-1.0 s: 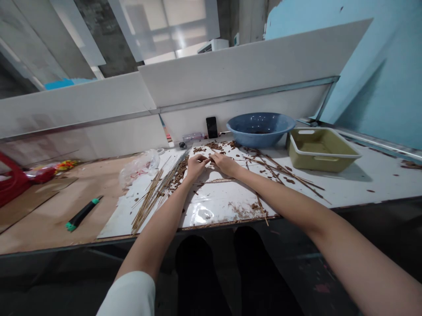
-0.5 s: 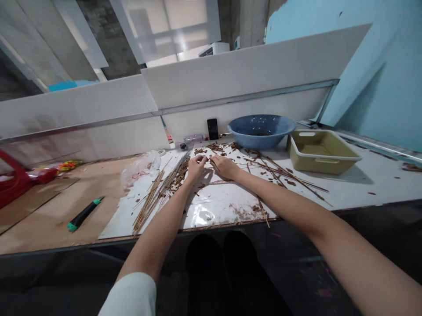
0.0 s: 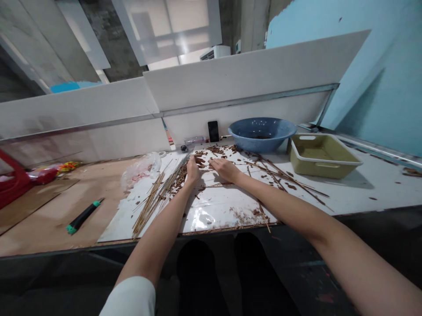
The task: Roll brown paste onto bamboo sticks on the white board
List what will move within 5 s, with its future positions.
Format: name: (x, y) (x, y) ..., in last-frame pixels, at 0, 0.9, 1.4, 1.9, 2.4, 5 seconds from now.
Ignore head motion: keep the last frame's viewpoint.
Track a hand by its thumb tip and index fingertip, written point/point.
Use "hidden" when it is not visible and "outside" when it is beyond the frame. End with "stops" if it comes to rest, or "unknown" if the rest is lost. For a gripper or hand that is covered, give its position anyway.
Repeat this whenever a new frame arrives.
brown paste lump: (200, 163) (211, 116) (180, 119) (206, 115) (224, 109) (213, 123)
left hand: (192, 153)/(202, 157) (192, 100)/(196, 83) (144, 95)/(153, 77) (178, 95)/(189, 76) (203, 94)/(216, 73) (198, 112)/(204, 103)
right hand: (213, 167)/(208, 162) (219, 88)/(195, 89) (188, 105)/(169, 102) (209, 91)/(193, 83) (231, 76)/(212, 74) (225, 95)/(214, 98)

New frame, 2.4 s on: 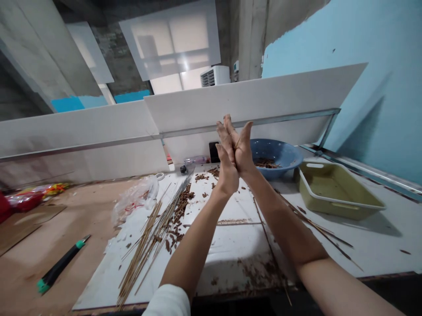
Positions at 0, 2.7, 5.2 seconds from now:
brown paste lump: (234, 151) (219, 155) hidden
left hand: (213, 139)/(227, 114) (203, 145)/(209, 133) unknown
right hand: (245, 122)/(220, 110) (233, 130)/(219, 128) unknown

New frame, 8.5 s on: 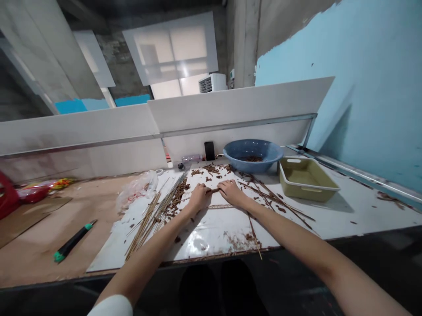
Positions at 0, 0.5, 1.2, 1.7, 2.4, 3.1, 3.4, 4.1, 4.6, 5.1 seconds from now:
brown paste lump: (214, 190) (215, 197) (213, 194) (214, 199) (212, 196) (214, 196) (213, 194) (212, 193) (209, 194) (213, 194)
left hand: (212, 192)/(213, 192) (214, 200)/(213, 190) (211, 198)/(211, 190) (212, 203)/(213, 191) (211, 201)/(211, 191) (215, 205)/(214, 191) (214, 204)/(212, 190) (213, 201)/(212, 192) (205, 197)/(207, 195) (210, 194)/(211, 195)
right hand: (218, 189)/(216, 186) (213, 199)/(208, 193) (213, 200)/(211, 195) (209, 203)/(208, 192) (211, 202)/(210, 192) (210, 203)/(209, 192) (210, 203)/(209, 191) (211, 200)/(210, 193) (213, 201)/(209, 196) (215, 194)/(214, 194)

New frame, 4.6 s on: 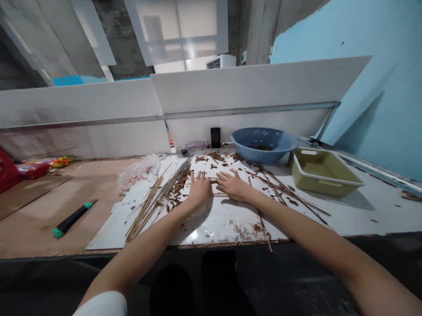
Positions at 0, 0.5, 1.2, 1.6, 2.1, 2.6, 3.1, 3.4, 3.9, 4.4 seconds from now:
left hand: (209, 183)/(211, 181) (214, 181)/(215, 182) (217, 183)/(218, 183) (218, 182)/(219, 181) (220, 184)/(223, 186) (218, 182)/(221, 184) (220, 185)/(223, 182) (218, 183)/(222, 185) (220, 186)/(221, 183) (219, 187)/(219, 179)
right hand: (217, 187)/(213, 182) (219, 180)/(218, 181) (218, 180)/(218, 183) (220, 180)/(218, 178) (222, 180)/(220, 182) (222, 181)/(221, 182) (222, 183)/(221, 184) (222, 183)/(221, 183) (220, 184)/(222, 187) (221, 184)/(221, 183)

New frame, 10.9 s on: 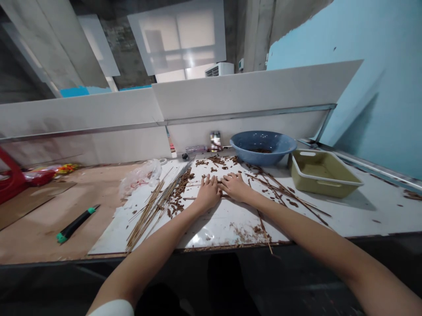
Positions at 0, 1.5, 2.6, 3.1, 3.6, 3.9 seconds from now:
left hand: (219, 189)/(218, 180) (220, 192)/(220, 182) (212, 189)/(217, 186) (212, 186)/(215, 186) (212, 185)/(214, 187) (213, 183)/(216, 183)

